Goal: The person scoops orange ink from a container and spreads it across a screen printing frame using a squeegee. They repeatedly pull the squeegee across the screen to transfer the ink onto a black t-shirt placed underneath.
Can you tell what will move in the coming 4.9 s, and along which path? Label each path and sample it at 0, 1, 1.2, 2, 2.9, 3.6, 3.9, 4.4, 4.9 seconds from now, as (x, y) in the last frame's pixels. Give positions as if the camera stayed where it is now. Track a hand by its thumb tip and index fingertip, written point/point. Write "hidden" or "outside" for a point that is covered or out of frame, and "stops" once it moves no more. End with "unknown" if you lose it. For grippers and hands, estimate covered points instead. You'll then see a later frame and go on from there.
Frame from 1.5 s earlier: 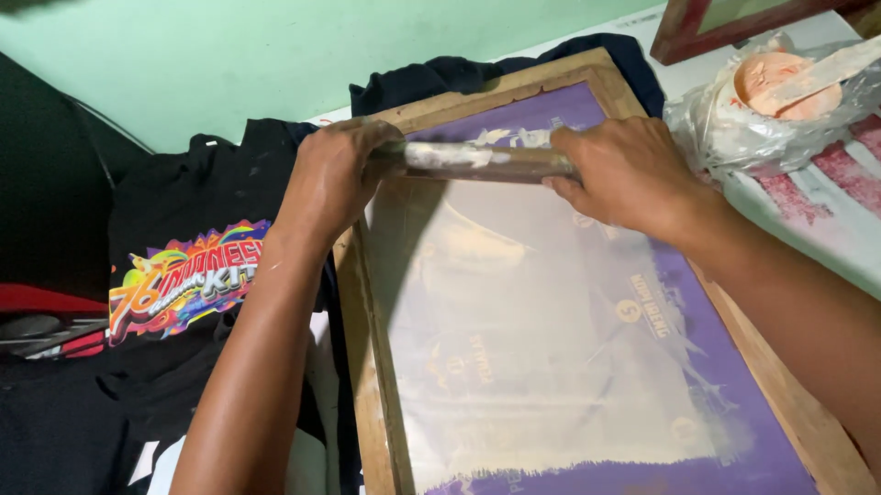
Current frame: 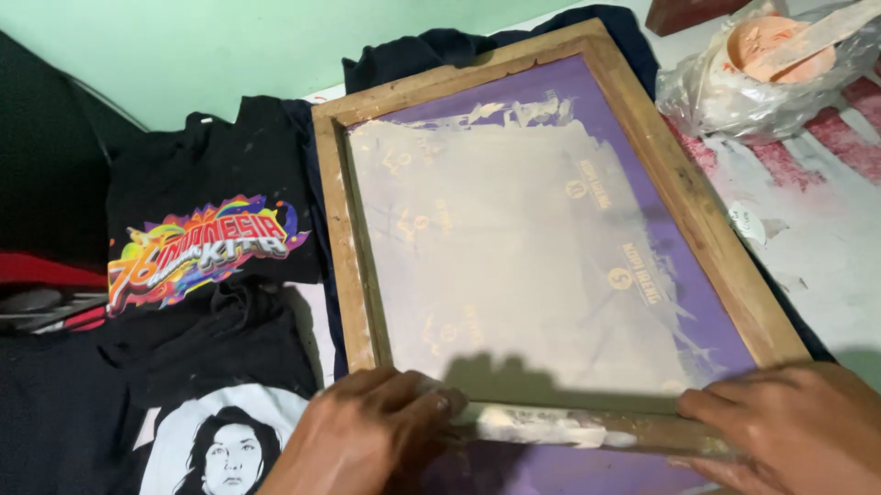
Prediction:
ink-stained wooden squeegee: (571, 430) (480, 183) (500, 223) (571, 435) (482, 119) (488, 171) (510, 244) (568, 399) (505, 184)
left hand: (434, 425)/(451, 397) (405, 184)/(409, 153) (405, 216)/(416, 192) (431, 422)/(440, 407) (397, 112)/(400, 95) (398, 168)/(404, 141) (396, 240)/(416, 215) (430, 411)/(445, 382) (377, 177)/(405, 164)
right hand: (684, 447)/(682, 408) (569, 215)/(594, 199) (586, 253)/(603, 231) (699, 469)/(684, 420) (558, 153)/(579, 131) (583, 204)/(591, 184) (619, 278)/(628, 257) (715, 435)/(683, 385) (609, 218)/(605, 195)

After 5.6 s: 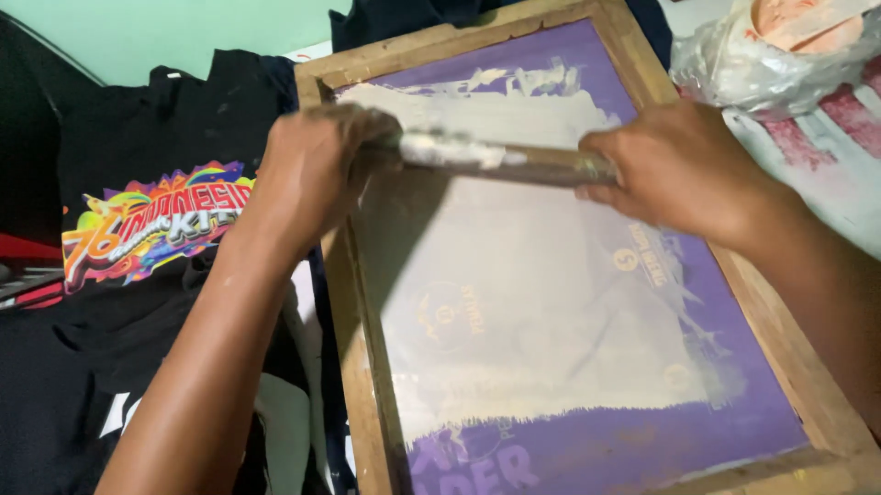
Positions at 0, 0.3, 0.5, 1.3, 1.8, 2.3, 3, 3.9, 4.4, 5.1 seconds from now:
ink-stained wooden squeegee: (485, 158) (533, 290) (556, 385) (475, 86) (476, 132) (553, 331) (554, 201) (517, 251) (574, 430) (486, 100)
left hand: (384, 163)/(396, 138) (390, 300)/(416, 278) (416, 410)/(441, 372) (372, 82)/(388, 54) (378, 135)/(390, 110) (420, 349)/(433, 325) (406, 197)/(432, 196) (394, 255)/(424, 224) (440, 429)/(465, 398) (388, 96)/(394, 66)
right hand: (594, 192)/(598, 178) (657, 310)/(648, 297) (703, 410)/(678, 371) (569, 129)/(581, 96) (581, 165)/(588, 135) (687, 346)/(666, 326) (652, 224)/(648, 204) (651, 271)/(634, 255) (728, 466)/(698, 408) (577, 138)/(587, 99)

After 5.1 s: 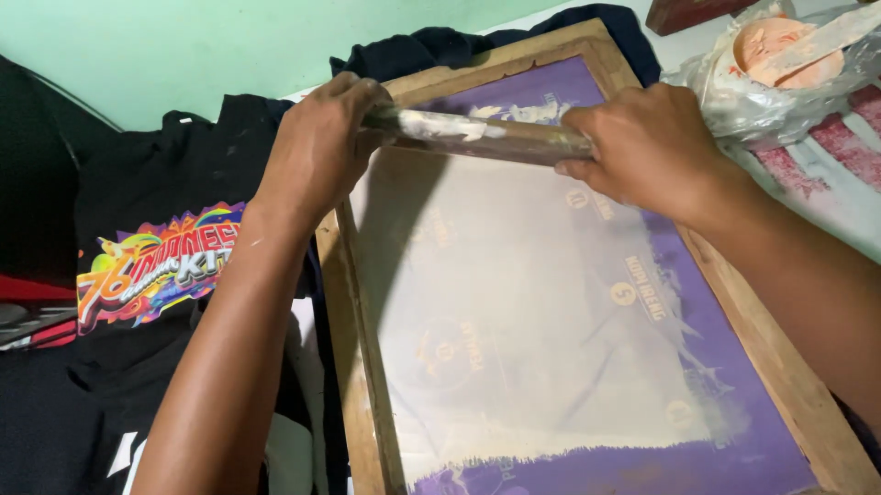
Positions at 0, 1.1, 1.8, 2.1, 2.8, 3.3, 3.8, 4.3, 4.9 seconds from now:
ink-stained wooden squeegee: (475, 138) (552, 413) (483, 162) (456, 129) (519, 334) (575, 452) (474, 154) (462, 170) (530, 377)
left hand: (380, 137)/(385, 110) (423, 437)/(430, 413) (369, 160)/(387, 142) (368, 128)/(375, 111) (395, 346)/(406, 324) (448, 441)/(429, 447) (379, 160)/(383, 118) (381, 179)/(384, 152) (419, 411)/(417, 385)
right hand: (565, 170)/(573, 132) (734, 445)/(684, 404) (582, 193)/(580, 181) (548, 162)/(562, 136) (665, 353)/(640, 326) outside/(705, 423) (578, 185)/(576, 164) (573, 201)/(568, 171) (708, 402)/(662, 371)

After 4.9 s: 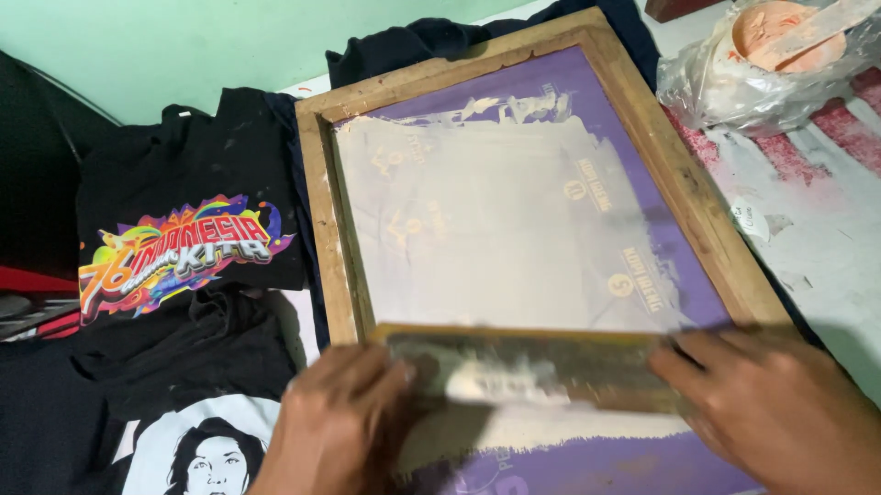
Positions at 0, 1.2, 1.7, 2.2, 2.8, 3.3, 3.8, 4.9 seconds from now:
ink-stained wooden squeegee: (526, 370) (453, 124) (443, 118) (447, 128) (479, 191) (516, 310) (573, 480) (445, 140)
left hand: (414, 403)/(411, 378) (356, 118)/(362, 92) (360, 118)/(361, 94) (366, 130)/(366, 98) (380, 204)/(385, 179) (386, 326)/(409, 298) (430, 470)/(443, 467) (362, 144)/(367, 109)
right hand: (706, 394)/(660, 363) (545, 159)/(557, 129) (533, 151)/(548, 124) (547, 159)/(545, 130) (578, 220)/(581, 189) (640, 318)/(630, 311) outside/(697, 448) (547, 171)/(541, 136)

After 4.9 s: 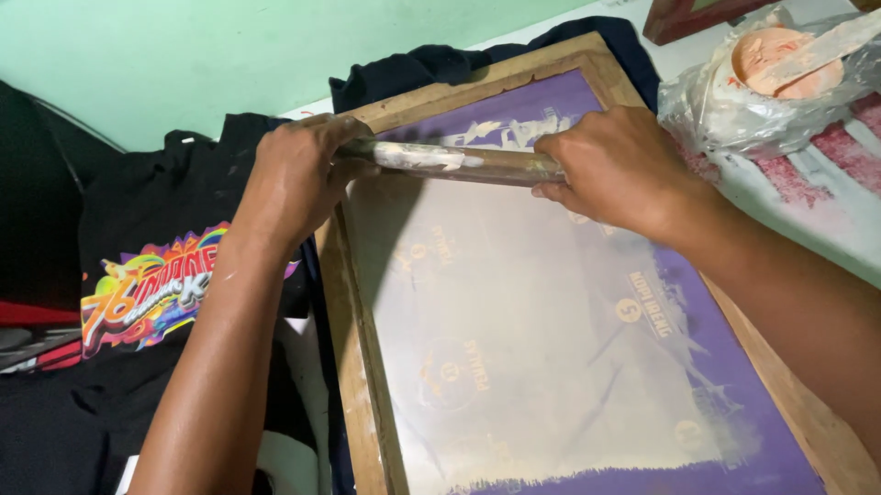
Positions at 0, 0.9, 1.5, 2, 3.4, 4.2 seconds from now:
ink-stained wooden squeegee: (449, 162) (484, 258) (515, 327) (537, 365) (557, 265) (473, 204)
left hand: (366, 168)/(372, 133) (372, 274)/(388, 247) (396, 356)/(406, 326) (416, 402)/(419, 369) (426, 244)/(439, 246) (395, 200)/(402, 166)
right hand: (552, 192)/(544, 157) (596, 281)/(606, 258) (636, 343)/(640, 319) (665, 376)/(664, 359) (669, 305)/(660, 267) (586, 250)/(594, 226)

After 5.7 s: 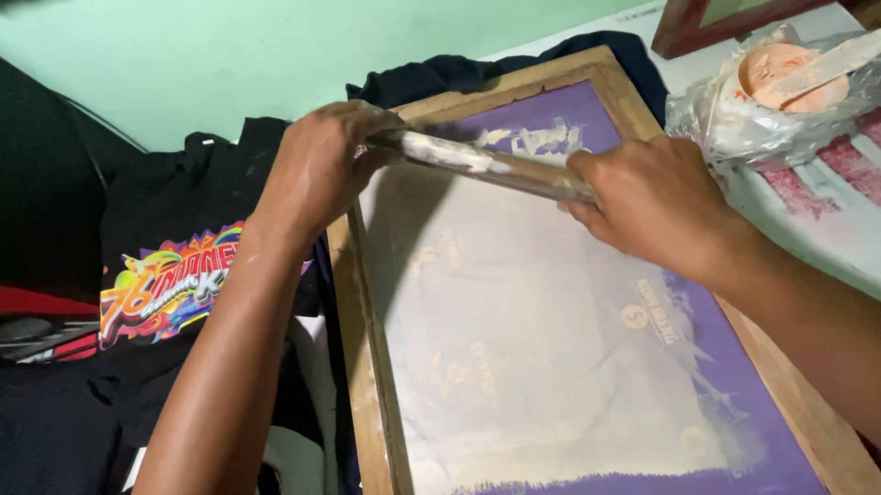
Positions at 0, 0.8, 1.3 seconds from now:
ink-stained wooden squeegee: (478, 165) (457, 155) (474, 185)
left hand: (394, 153)/(402, 127) (369, 154)/(377, 124) (380, 197)/(391, 164)
right hand: (573, 203)/(585, 179) (557, 183)/(547, 149) (571, 209)/(575, 173)

